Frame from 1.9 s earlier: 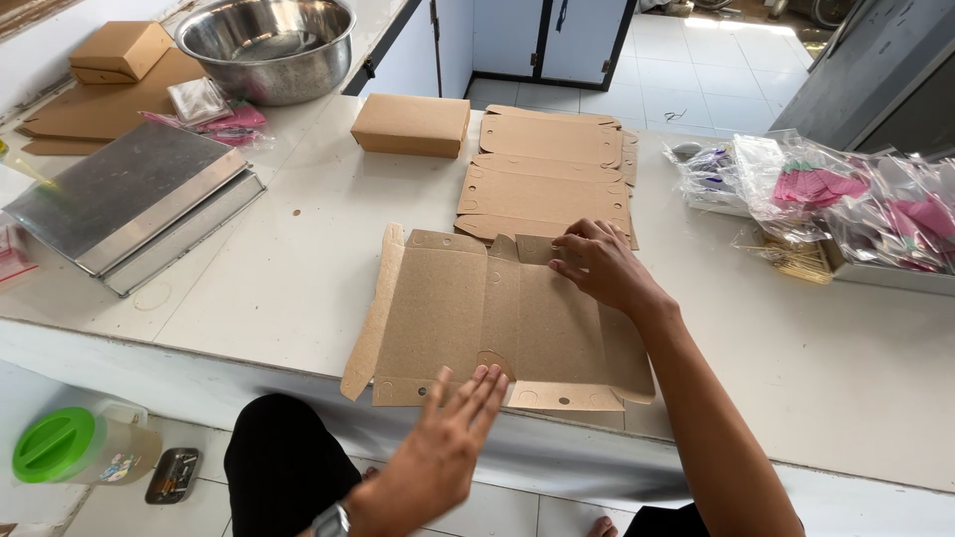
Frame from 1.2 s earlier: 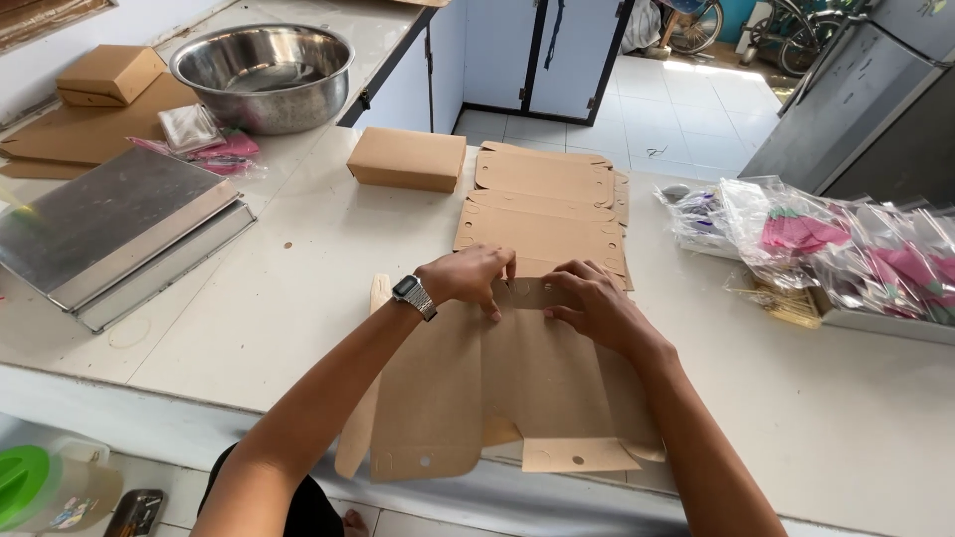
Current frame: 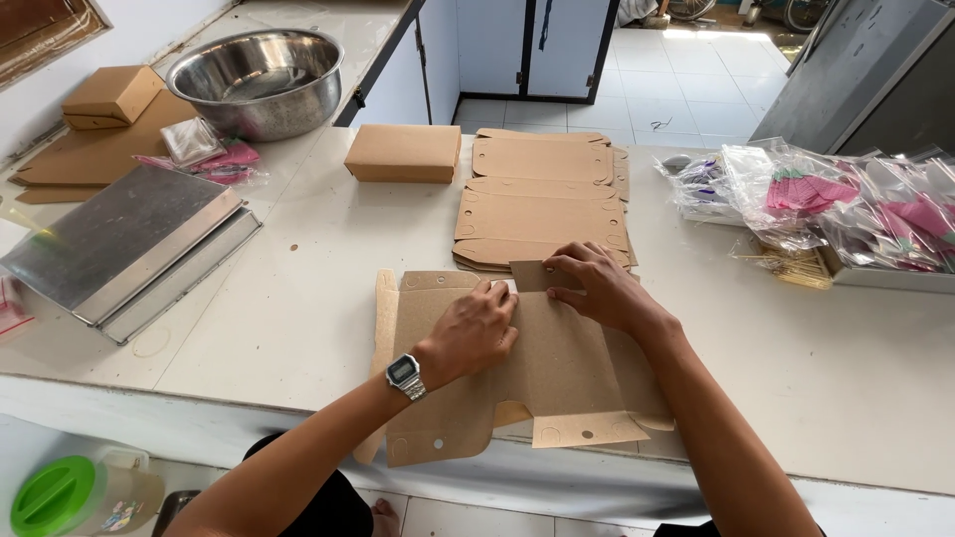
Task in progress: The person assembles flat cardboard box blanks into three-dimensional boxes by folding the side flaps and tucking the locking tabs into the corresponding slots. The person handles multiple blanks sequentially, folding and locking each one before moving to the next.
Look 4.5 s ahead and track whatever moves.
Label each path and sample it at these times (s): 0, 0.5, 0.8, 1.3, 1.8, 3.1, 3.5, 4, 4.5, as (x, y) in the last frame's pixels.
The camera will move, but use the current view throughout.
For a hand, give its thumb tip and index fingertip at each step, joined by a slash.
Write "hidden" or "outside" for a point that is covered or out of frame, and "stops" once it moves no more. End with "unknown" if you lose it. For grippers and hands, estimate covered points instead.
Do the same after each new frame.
brown cardboard box blank: (512, 359) (512, 352) (510, 352) (516, 345) (519, 364) (606, 363) (606, 364) (604, 358) (609, 352)
left hand: (513, 327)/(517, 299) (505, 323)/(516, 296) (511, 316)/(514, 302) (489, 288)/(492, 271) (466, 477)/(485, 429) (536, 417)/(530, 410) (487, 419)/(501, 426) (502, 420)/(497, 453) (534, 397)/(530, 395)
right hand: (552, 295)/(545, 269) (553, 294)/(544, 267) (555, 287)/(545, 261) (576, 269)/(566, 247) (589, 263)/(572, 249) (525, 429)/(534, 405) (561, 431)/(548, 421) (576, 437)/(563, 441) (575, 411)/(562, 413)

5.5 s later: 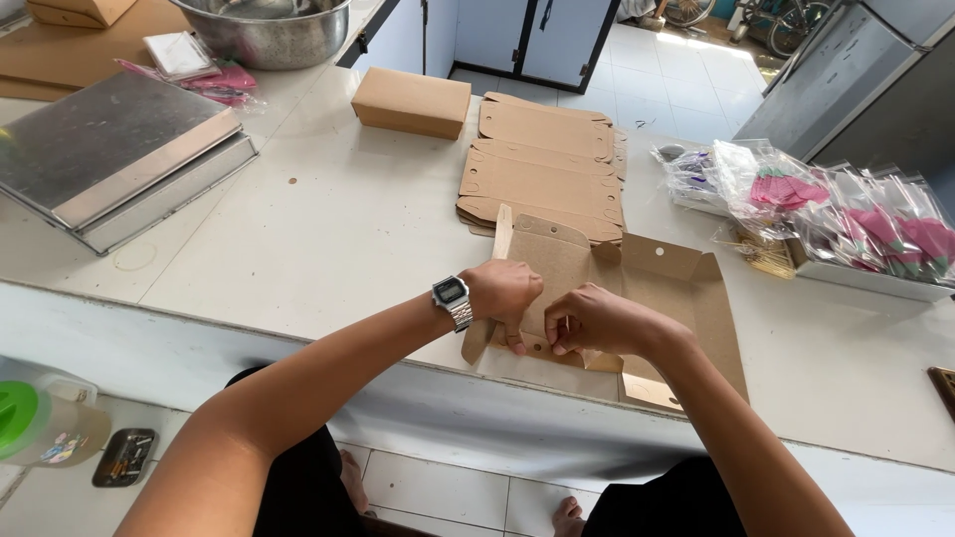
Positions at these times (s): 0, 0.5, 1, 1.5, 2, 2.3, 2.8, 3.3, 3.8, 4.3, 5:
left hand: (516, 361)/(511, 307) (515, 360)/(518, 332) (515, 357)/(515, 356) (567, 427)/(544, 355) (565, 434)/(557, 363) (558, 416)/(571, 358) (581, 430)/(584, 362) (541, 420)/(552, 355) (532, 452)/(554, 361) (550, 472)/(547, 354) (570, 436)/(538, 330)
right hand: (554, 355)/(554, 350) (537, 362)/(558, 341) (554, 364)/(585, 344) (563, 368)/(586, 348) (559, 332)/(583, 340) (558, 330)/(582, 339) (557, 332)/(578, 342) (758, 288)/(723, 315) (808, 330)/(723, 337) (823, 330)/(723, 335) (770, 310)/(701, 348)

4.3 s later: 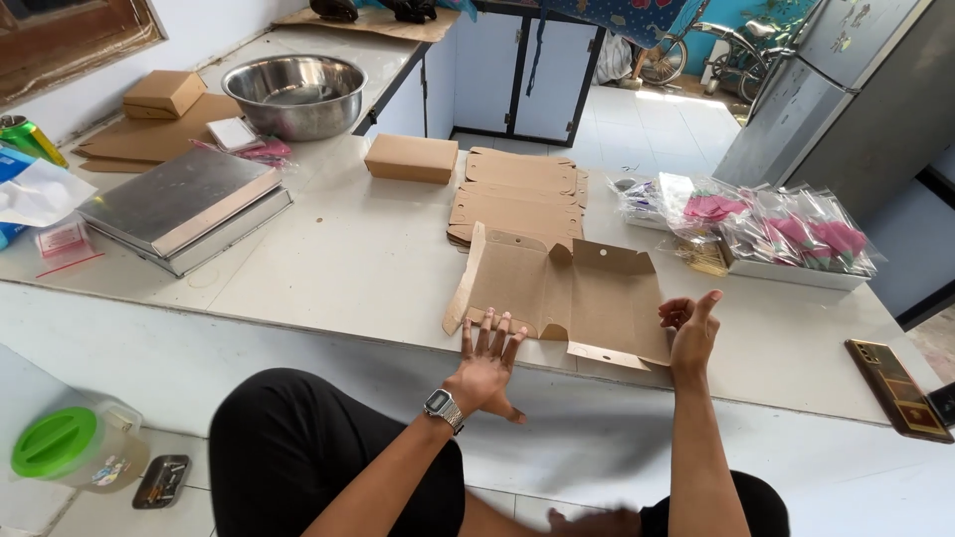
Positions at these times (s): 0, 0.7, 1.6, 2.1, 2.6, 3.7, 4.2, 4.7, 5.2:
left hand: (526, 424)/(522, 332) (546, 403)/(516, 316) (504, 321)/(508, 323) (512, 391)/(523, 335) (542, 400)/(517, 332) (509, 360)/(496, 347) (505, 248)/(503, 222) (490, 264)/(497, 232) (496, 252)/(503, 232)
right hand: (723, 294)/(657, 309) (689, 286)/(645, 323) (707, 286)/(663, 306) (697, 270)/(654, 303) (683, 282)/(650, 310) (659, 289)/(646, 307) (654, 248)/(638, 262) (536, 235)/(525, 221) (526, 246)/(520, 238)

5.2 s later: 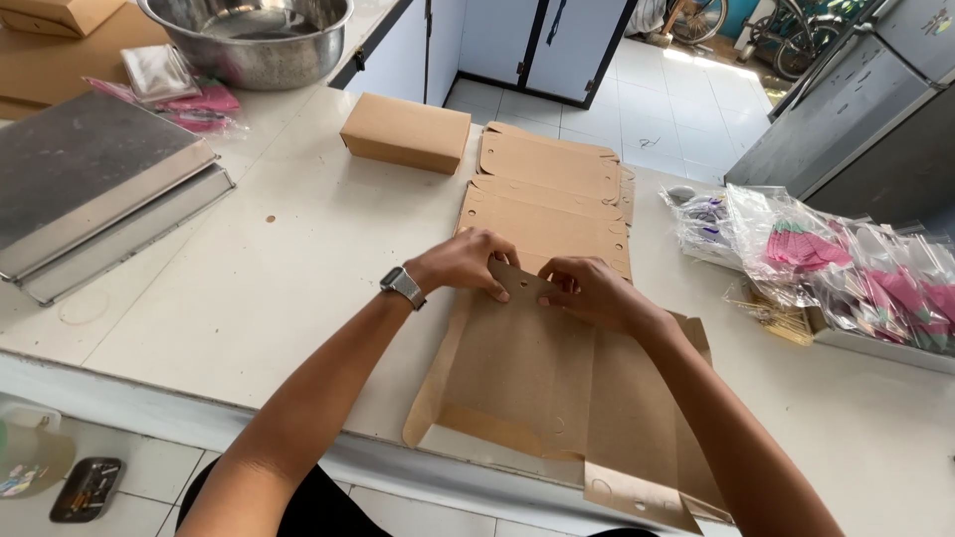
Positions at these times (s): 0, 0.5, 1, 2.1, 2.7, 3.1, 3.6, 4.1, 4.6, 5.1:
brown cardboard box blank: (569, 383) (567, 383) (569, 389) (570, 393) (563, 403) (564, 400) (567, 397) (567, 397) (564, 397) (565, 386)
left hand: (506, 305)/(516, 273) (517, 303)/(511, 279) (504, 320)/(505, 311) (516, 322)/(515, 299) (514, 315)/(512, 311) (511, 311)/(506, 308) (498, 302)/(498, 299) (488, 302)/(489, 300) (504, 303)/(503, 299) (514, 316)/(513, 314)
right hand: (548, 302)/(540, 287) (547, 307)/(545, 288) (545, 318)/(549, 316) (538, 316)/(537, 303) (536, 321)/(539, 322) (528, 315)/(531, 314) (531, 310)/(533, 310) (534, 311)/(533, 308) (530, 308)/(528, 302) (523, 330)/(532, 321)

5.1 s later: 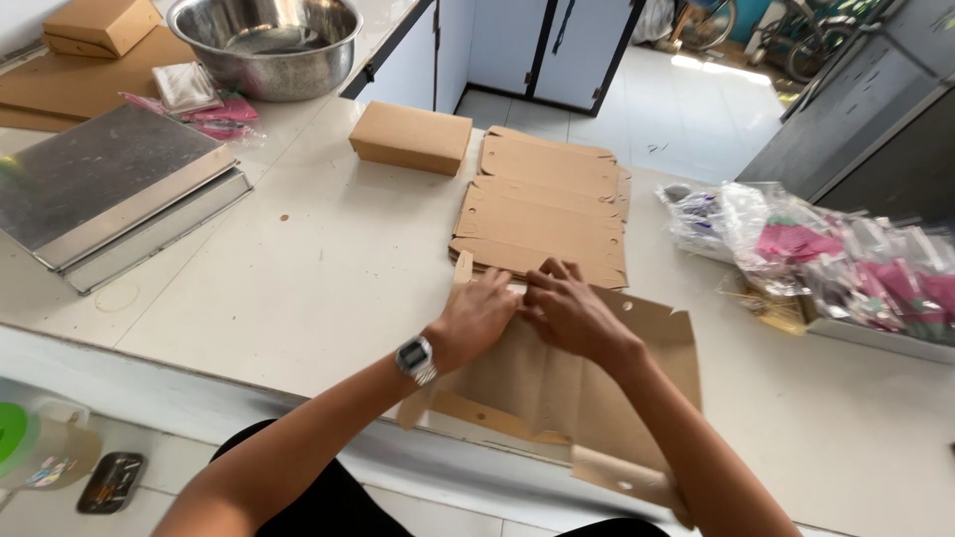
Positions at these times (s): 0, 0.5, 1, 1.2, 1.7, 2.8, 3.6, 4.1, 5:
left hand: (510, 308)/(509, 305) (510, 318)/(512, 296) (497, 296)/(501, 296) (490, 327)/(492, 324) (412, 484)/(433, 420) (427, 464)/(428, 404) (427, 425)/(424, 420) (437, 426)/(411, 434) (452, 406)/(435, 407)
right hand: (517, 318)/(526, 310) (564, 365)/(555, 315) (679, 336)/(676, 326) (666, 352)/(663, 340) (662, 354)/(659, 345) (677, 353)/(676, 346) (682, 349)/(679, 346) stops

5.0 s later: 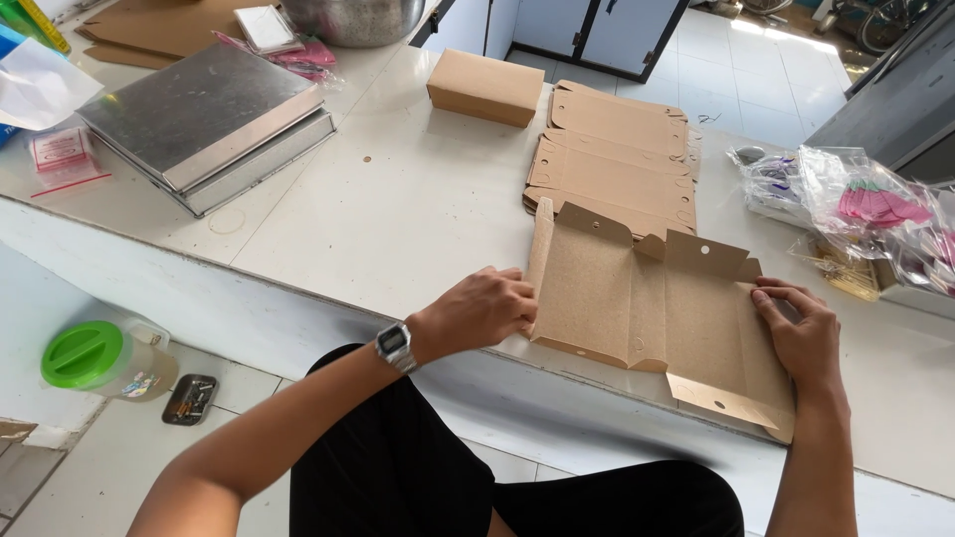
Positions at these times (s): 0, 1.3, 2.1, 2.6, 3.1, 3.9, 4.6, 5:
left hand: (536, 331)/(519, 331) (509, 377)/(528, 338) (537, 220)/(531, 209) (533, 233)/(530, 213) (531, 230)/(537, 217) (518, 264)/(543, 254) (540, 271)/(549, 253) (555, 271)/(557, 249)

